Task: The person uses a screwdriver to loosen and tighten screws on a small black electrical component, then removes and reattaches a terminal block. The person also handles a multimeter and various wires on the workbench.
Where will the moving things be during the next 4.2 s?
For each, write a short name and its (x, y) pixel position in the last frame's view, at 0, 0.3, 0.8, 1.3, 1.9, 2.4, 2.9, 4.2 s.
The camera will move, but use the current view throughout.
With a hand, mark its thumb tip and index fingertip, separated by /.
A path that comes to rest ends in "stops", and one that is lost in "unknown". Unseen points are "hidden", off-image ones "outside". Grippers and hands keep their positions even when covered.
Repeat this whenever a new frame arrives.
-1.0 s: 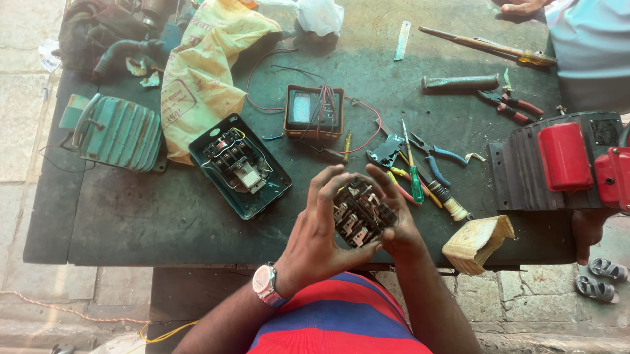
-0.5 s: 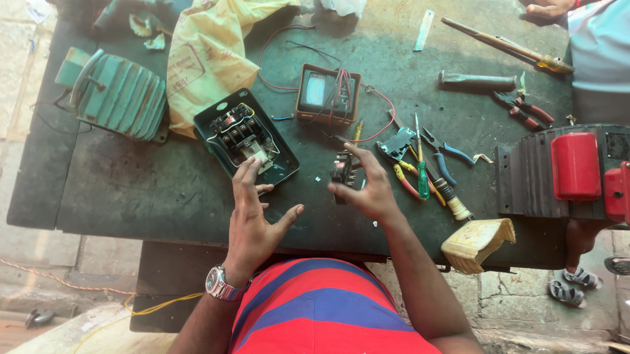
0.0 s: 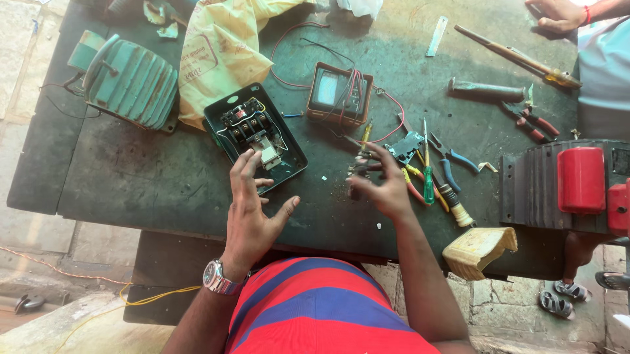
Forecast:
small black electrical relay block: (358, 174) (358, 174) (358, 178) (358, 178) (397, 193) (436, 248) (442, 275) (388, 224)
left hand: (298, 201)/(257, 150) (298, 198)/(263, 150) (296, 196)/(271, 154) (299, 196)/(278, 155) (304, 195)/(285, 154) (308, 196)/(293, 153) (316, 199)/(303, 155) (389, 268)/(401, 215)
right hand: (350, 183)/(365, 145) (353, 185)/(367, 148) (353, 188)/(364, 152) (353, 191)/(361, 154) (424, 199)/(390, 156) (507, 268)/(435, 177) (512, 299)/(440, 196) (436, 226)/(385, 178)

